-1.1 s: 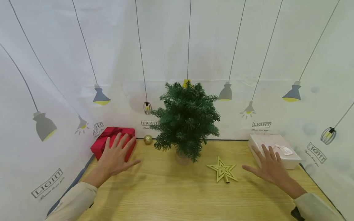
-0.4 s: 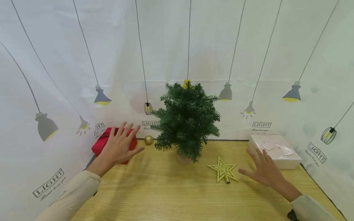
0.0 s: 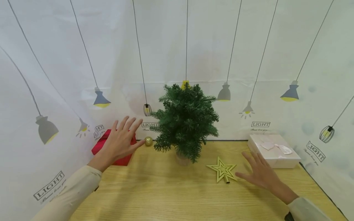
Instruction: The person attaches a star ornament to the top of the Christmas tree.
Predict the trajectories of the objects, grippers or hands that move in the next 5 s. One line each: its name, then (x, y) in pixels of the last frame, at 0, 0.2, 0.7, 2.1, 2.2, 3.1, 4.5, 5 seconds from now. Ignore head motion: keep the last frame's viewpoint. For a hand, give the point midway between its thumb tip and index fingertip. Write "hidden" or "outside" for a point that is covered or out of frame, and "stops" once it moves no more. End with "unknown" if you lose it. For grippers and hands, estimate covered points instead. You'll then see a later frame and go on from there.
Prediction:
gold star tree topper: (223, 170) (223, 170) (223, 170) (223, 170) (223, 170) (223, 170) (227, 168) (227, 164)
left hand: (146, 130) (146, 127) (147, 120) (154, 107) (155, 106) (164, 94) (170, 92) (169, 94)
right hand: (237, 160) (236, 161) (232, 166) (226, 169) (227, 169) (227, 168) (231, 165) (231, 161)

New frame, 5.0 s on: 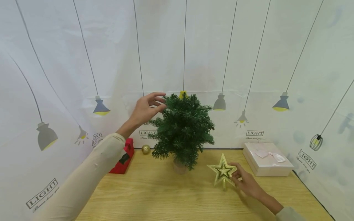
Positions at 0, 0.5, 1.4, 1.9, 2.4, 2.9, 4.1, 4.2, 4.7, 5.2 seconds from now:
gold star tree topper: (223, 170) (229, 160) (237, 140) (238, 130) (239, 126) (239, 116) (231, 96) (230, 95) (223, 87) (216, 82)
right hand: (227, 168) (232, 159) (240, 138) (242, 129) (242, 124) (243, 115) (235, 96) (234, 95) (228, 87) (222, 83)

